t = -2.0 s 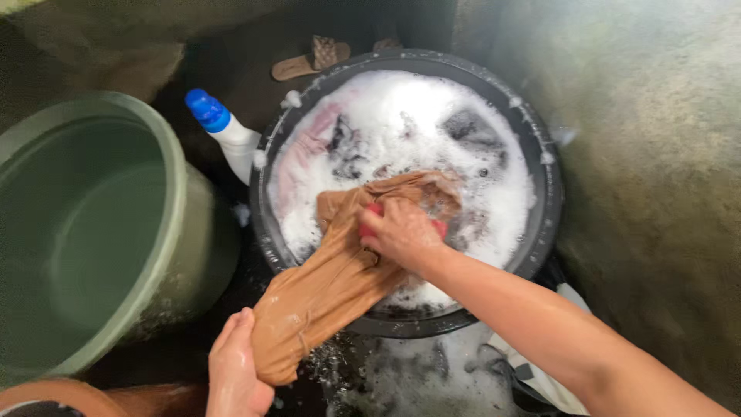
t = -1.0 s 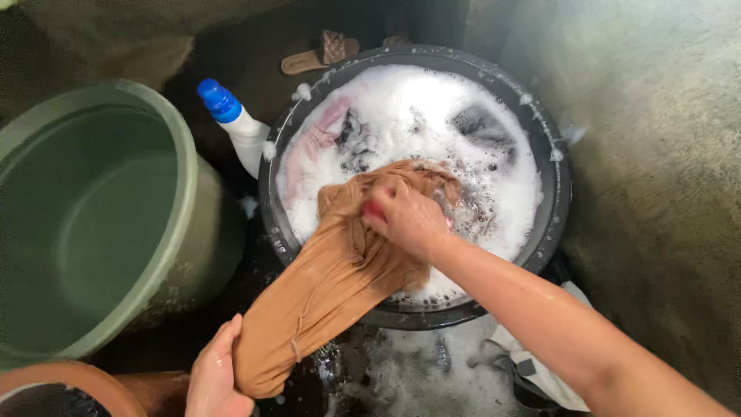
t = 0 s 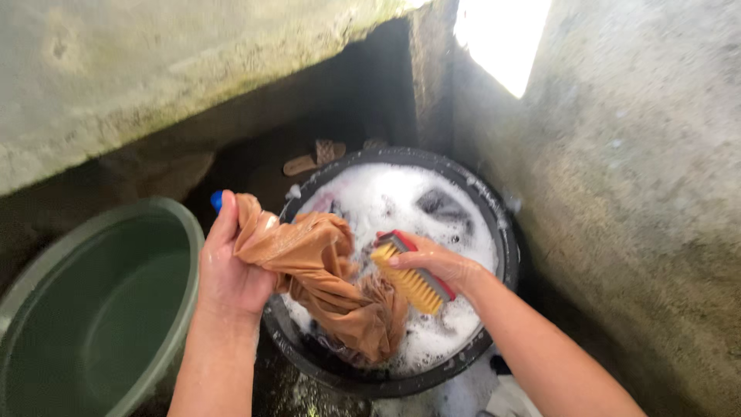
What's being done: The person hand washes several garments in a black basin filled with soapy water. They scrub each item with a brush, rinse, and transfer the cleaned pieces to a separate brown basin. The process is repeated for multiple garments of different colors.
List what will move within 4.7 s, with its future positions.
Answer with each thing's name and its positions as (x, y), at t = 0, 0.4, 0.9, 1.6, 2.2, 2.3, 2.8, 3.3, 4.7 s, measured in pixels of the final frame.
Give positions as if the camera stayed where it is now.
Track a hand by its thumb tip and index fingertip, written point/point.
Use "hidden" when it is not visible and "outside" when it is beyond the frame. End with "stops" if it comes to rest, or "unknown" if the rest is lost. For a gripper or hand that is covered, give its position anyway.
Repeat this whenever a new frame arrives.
tan garment: (322, 272) (312, 208) (332, 262) (361, 252) (347, 320) (338, 319) (340, 321) (346, 317) (341, 322)
red scrub brush with yellow bristles: (412, 271) (421, 211) (488, 198) (463, 265) (454, 269) (452, 274) (519, 242) (436, 260) (372, 288)
left hand: (223, 200)/(247, 216) (119, 76)/(157, 134) (184, 180)/(197, 191) (356, 276)/(355, 286) (279, 312)/(288, 314) (274, 315)/(276, 320) (264, 312)/(282, 310) (297, 327)/(308, 322) (241, 337)/(294, 330)
right hand: (393, 264)/(383, 239) (404, 207)/(401, 168) (458, 178)/(458, 150) (443, 266)/(440, 244) (420, 270)/(423, 240) (415, 274)/(419, 244) (473, 236)/(485, 206) (418, 273)/(423, 238) (361, 302)/(361, 286)

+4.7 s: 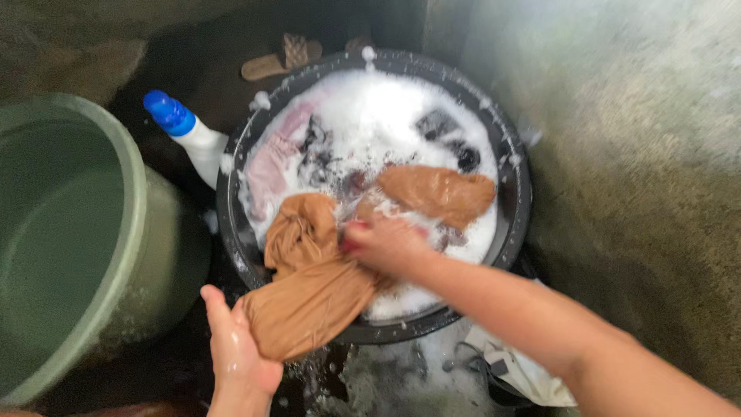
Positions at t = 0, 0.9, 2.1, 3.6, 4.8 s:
tan garment: (330, 278) (324, 285) (361, 255) (399, 213) (393, 238)
red scrub brush with yellow bristles: (365, 240) (354, 255) (482, 186) stops
left hand: (211, 298)/(275, 287) (191, 312)/(266, 299) (342, 221)/(294, 209) (331, 201)/(318, 209) (321, 243)/(313, 241)
right hand: (352, 256)/(353, 238) (351, 275)/(347, 254) (373, 276)/(371, 238) (463, 231)/(465, 216) (456, 210)/(452, 207)

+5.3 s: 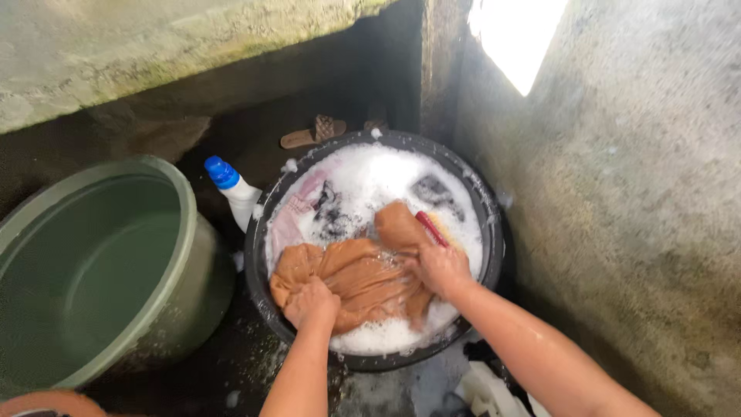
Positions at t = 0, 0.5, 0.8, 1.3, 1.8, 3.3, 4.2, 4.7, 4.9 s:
tan garment: (359, 276) (352, 277) (354, 288) (348, 229) (346, 302) (365, 221) (377, 257) (381, 256) (350, 233)
left hand: (326, 296)/(317, 290) (314, 293)/(313, 294) (310, 285)/(308, 281) (251, 189)/(243, 184) (350, 281)/(349, 285) (349, 169)/(369, 167) (320, 229)/(344, 219) (361, 250)/(380, 246) (347, 240)/(362, 225)
right hand: (410, 264)/(425, 263) (388, 270)/(377, 255) (390, 245)/(384, 237) (434, 151)/(427, 144) (394, 299)/(394, 293) (381, 241)/(363, 149) (426, 210)/(424, 206) (343, 253)/(334, 251) (317, 287)/(317, 289)

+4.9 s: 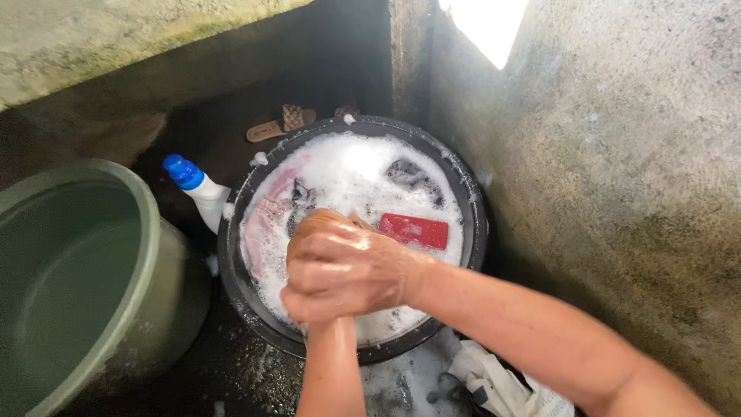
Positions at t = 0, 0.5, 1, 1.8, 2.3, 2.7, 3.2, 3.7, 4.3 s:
tan garment: (324, 226) (358, 236) (380, 243) outside outside outside hidden hidden hidden
dark gray garment: (415, 180) (415, 180) (415, 180) (415, 180) (415, 180) (415, 180) (410, 184) (404, 192) (394, 253)
left hand: (323, 234)/(337, 217) (315, 205)/(319, 192) (372, 213)/(366, 212) outside outside outside (243, 262)/(235, 258) (352, 205)/(348, 174) (337, 296)/(330, 284)
right hand: (290, 288)/(289, 291) (389, 212)/(388, 207) (368, 221)/(361, 233) outside outside outside (403, 198)/(407, 180) (386, 203)/(391, 178) (361, 312)/(360, 313)

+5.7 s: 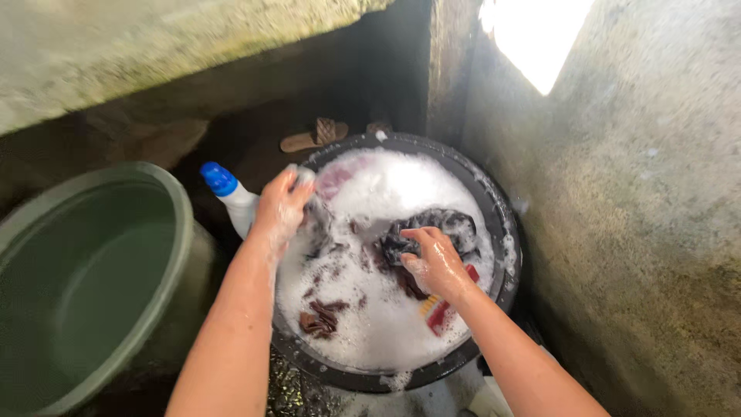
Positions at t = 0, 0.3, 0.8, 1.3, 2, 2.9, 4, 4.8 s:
small black garment: (315, 220) (348, 202) (366, 298) (366, 294) (366, 285) (347, 263) (377, 313) (386, 371)
left hand: (312, 182)/(309, 177) (320, 129)/(326, 135) (353, 255)/(362, 262) (322, 251)/(330, 264) (335, 271)/(337, 270) (298, 289)/(290, 285) (366, 289)/(367, 293) (361, 282)/(382, 293)
right hand: (403, 257)/(405, 232) (390, 226)/(390, 215) (364, 251)/(361, 261) (406, 237)/(419, 250) (395, 258)/(395, 248) (389, 246)/(383, 246) (360, 252)/(370, 256) (331, 285)/(338, 289)

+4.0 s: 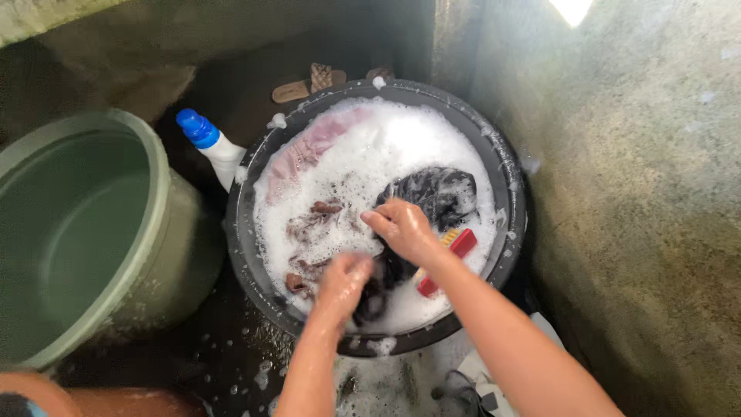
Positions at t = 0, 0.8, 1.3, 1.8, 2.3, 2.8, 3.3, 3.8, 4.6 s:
small black garment: (380, 281) (388, 339) (378, 277) (387, 331) (390, 333) (390, 331) (368, 272) (379, 275) (398, 280)
left hand: (369, 257)/(369, 261) (363, 249)/(385, 261) (335, 250)/(349, 258) (379, 249)/(387, 261) (370, 249)/(381, 257) (383, 254)/(387, 260) (322, 244)/(335, 264) (360, 275)/(359, 276) (377, 245)/(388, 243)
right hand: (363, 217)/(374, 222) (332, 250)/(339, 255) (394, 223)/(405, 229) (354, 254)/(350, 251) (350, 255)/(358, 261) (348, 243)/(361, 251) (387, 208)/(398, 222) (384, 261)/(388, 253) (358, 264)/(348, 253)

